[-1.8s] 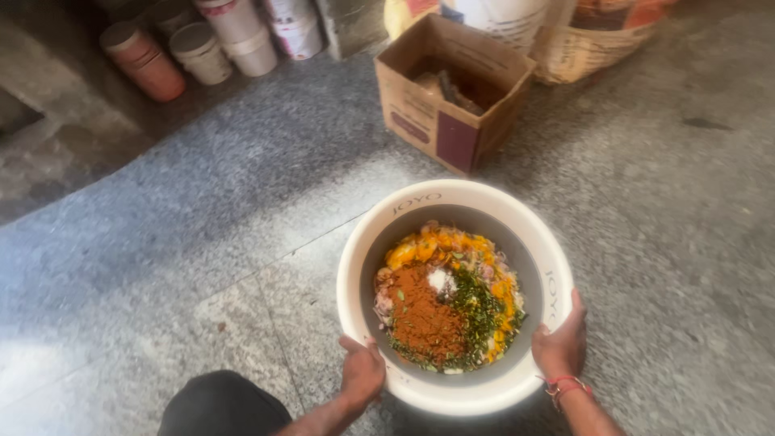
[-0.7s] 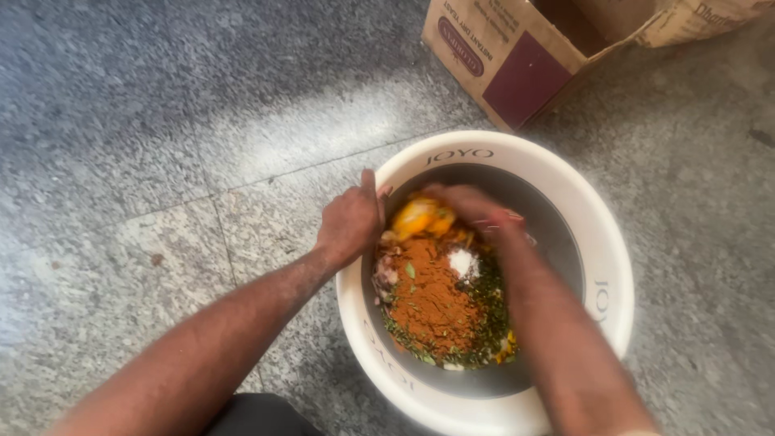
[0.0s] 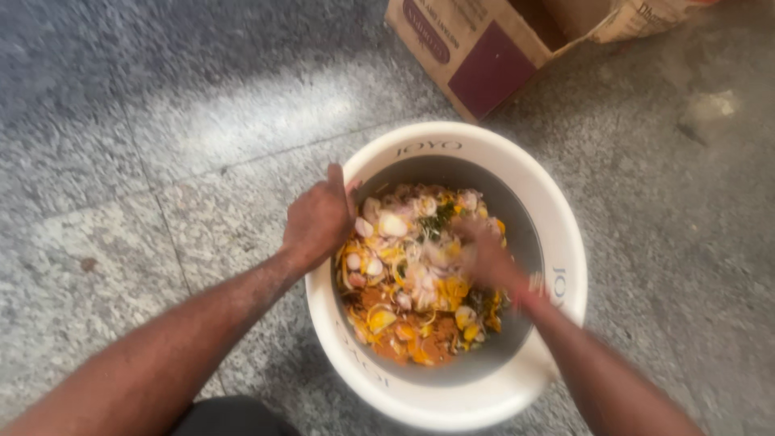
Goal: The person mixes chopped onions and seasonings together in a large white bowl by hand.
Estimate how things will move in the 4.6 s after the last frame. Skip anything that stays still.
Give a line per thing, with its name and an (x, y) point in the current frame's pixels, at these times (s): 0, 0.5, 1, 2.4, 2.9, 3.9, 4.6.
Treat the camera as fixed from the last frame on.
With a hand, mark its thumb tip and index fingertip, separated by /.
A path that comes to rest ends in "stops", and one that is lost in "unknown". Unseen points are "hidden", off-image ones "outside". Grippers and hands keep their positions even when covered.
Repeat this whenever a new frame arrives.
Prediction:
large white plastic bowl: (446, 276) (447, 281) (444, 285) (447, 290) (447, 284) (446, 316) (452, 313)
chopped onion and seasoning mixture: (424, 274) (426, 296) (421, 283) (435, 298) (436, 291) (430, 321) (436, 320)
left hand: (354, 190)/(337, 186) (358, 191)/(341, 184) (357, 192)/(339, 190) (361, 190)/(342, 189) (362, 192)/(347, 188) (393, 201)/(376, 197) (391, 203)/(380, 194)
right hand: (437, 260)/(444, 220) (423, 352)/(399, 292) (461, 277)/(463, 242) (375, 328)/(381, 278) (428, 231)/(449, 239) (444, 284)/(448, 284) (437, 386)/(439, 337)

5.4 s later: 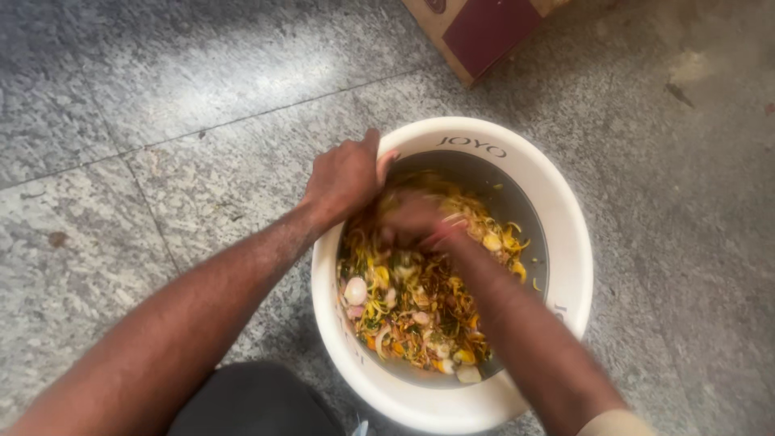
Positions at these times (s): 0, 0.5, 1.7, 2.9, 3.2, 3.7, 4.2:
large white plastic bowl: (452, 275) (443, 274) (442, 277) (447, 256) (450, 238) (456, 240) (463, 241)
chopped onion and seasoning mixture: (431, 282) (426, 277) (425, 283) (428, 262) (434, 241) (432, 241) (439, 247)
left hand: (394, 154)/(375, 145) (393, 153)/(374, 138) (392, 155)/(372, 146) (359, 160)/(346, 153) (343, 221)/(307, 197) (353, 160)/(339, 144) (357, 162)/(341, 143)
right hand: (371, 231)/(388, 220) (444, 211)/(443, 231) (435, 241)/(441, 214) (455, 223)/(462, 206) (490, 220)/(487, 212) (421, 161)/(425, 166) (421, 261)/(435, 263)

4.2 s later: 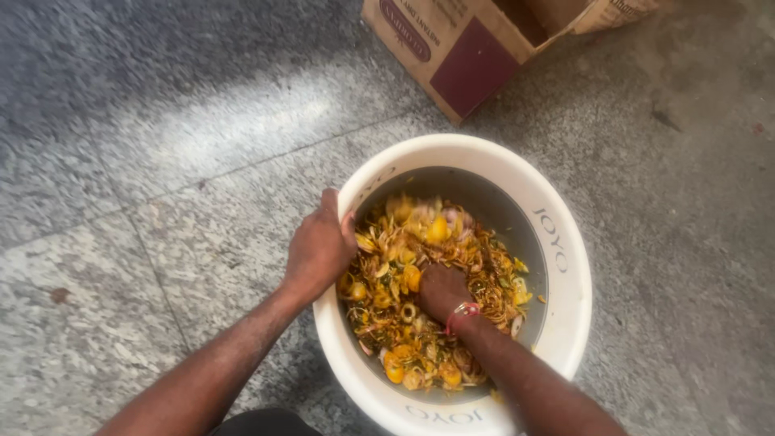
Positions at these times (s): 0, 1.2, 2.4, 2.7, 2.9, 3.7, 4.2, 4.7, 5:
large white plastic bowl: (452, 291) (443, 255) (439, 297) (439, 298) (436, 298) (459, 295) (448, 293) (444, 293) (442, 290)
chopped onion and seasoning mixture: (432, 294) (419, 276) (426, 303) (430, 303) (430, 304) (435, 297) (434, 292) (416, 299) (417, 287)
left hand: (347, 221)/(332, 203) (386, 254)/(375, 249) (353, 210)/(337, 194) (353, 212)/(338, 202) stops
right hand: (415, 309)/(430, 311) (383, 241)/(384, 206) (450, 253)/(436, 226) (488, 274)/(489, 266) (485, 297)/(483, 271) (428, 276)/(419, 262) (479, 272)/(467, 257) (457, 275)/(452, 281) (457, 288)/(470, 290)

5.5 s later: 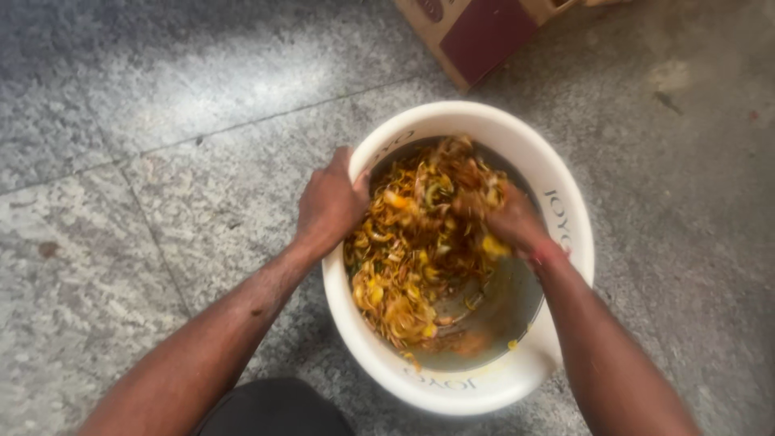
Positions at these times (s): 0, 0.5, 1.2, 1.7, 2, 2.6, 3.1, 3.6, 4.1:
chopped onion and seasoning mixture: (424, 246) (424, 255) (431, 256) (426, 255) (437, 255) (436, 267) (433, 252) (431, 264) (428, 268)
right hand: (460, 201)/(477, 181) (466, 250)/(448, 227) (382, 249)/(395, 233) (471, 224)/(468, 204) (500, 226)/(496, 203) (421, 318)/(405, 267) (481, 209)/(481, 217) (395, 239)/(395, 219) (457, 213)/(446, 180)

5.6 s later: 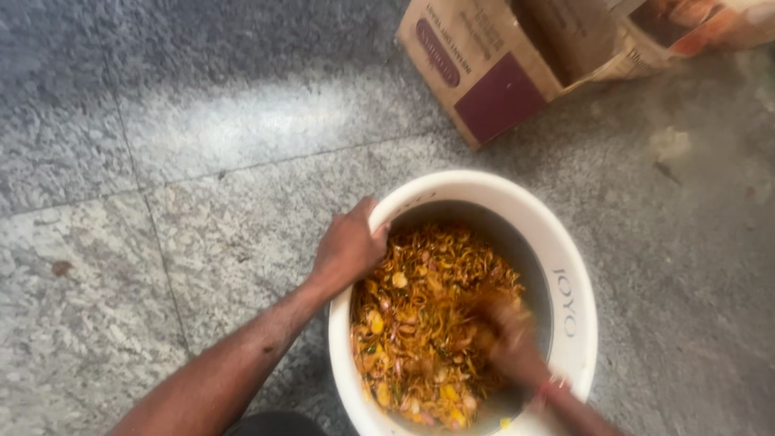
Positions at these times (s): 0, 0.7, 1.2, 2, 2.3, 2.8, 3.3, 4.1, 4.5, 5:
left hand: (382, 227)/(377, 214) (384, 230)/(378, 216) (388, 228)/(382, 218) (388, 226)/(383, 215) (389, 229)/(382, 220) (386, 233)/(385, 220) (385, 230)/(382, 218) (390, 231)/(381, 224) (364, 272)/(356, 258) (415, 203)/(412, 193)
right hand: (468, 327)/(467, 294) (476, 333)/(451, 308) (494, 302)/(513, 272) (452, 297)/(446, 266) (467, 282)/(475, 279) (456, 372)/(485, 318) (480, 283)/(494, 265) (444, 369)/(409, 325) (471, 284)/(477, 267) (486, 347)/(490, 293)

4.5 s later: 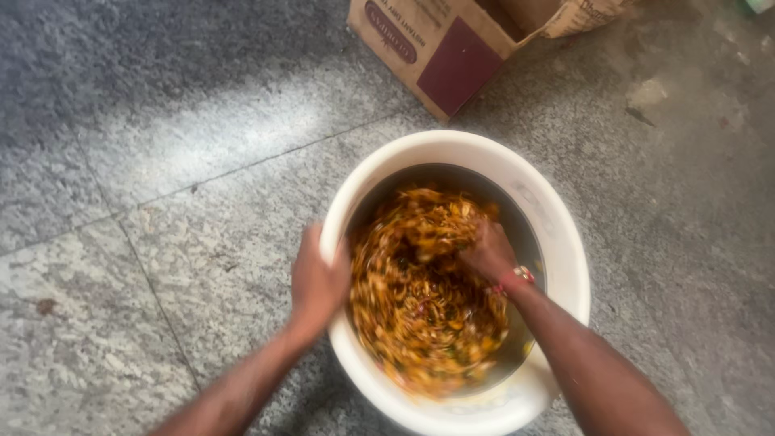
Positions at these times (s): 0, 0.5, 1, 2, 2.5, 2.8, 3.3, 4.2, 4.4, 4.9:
large white plastic bowl: (455, 286) (447, 292) (451, 300) (445, 296) (445, 295) (449, 299) (449, 292) (466, 283) (461, 289) (452, 306)
chopped onion and seasoning mixture: (427, 292) (423, 296) (425, 311) (429, 315) (434, 322) (432, 311) (438, 296) (449, 308) (448, 316) (436, 327)
left hand: (343, 252)/(335, 240) (385, 177)/(382, 169) (353, 229)/(343, 225) (357, 226)/(353, 226) (361, 223)/(351, 220) (358, 231)/(355, 217) (345, 292)/(319, 258) (360, 263)/(352, 248) (356, 277)/(347, 261) (369, 231)/(361, 213)
right hand: (458, 252)/(462, 235) (476, 308)/(474, 256) (452, 240)/(457, 208) (456, 223)/(463, 224) (427, 351)/(421, 321) (442, 255)/(435, 228) (486, 289)/(481, 259) (413, 286)/(412, 258) (430, 357)/(412, 317) (486, 309)/(510, 276)

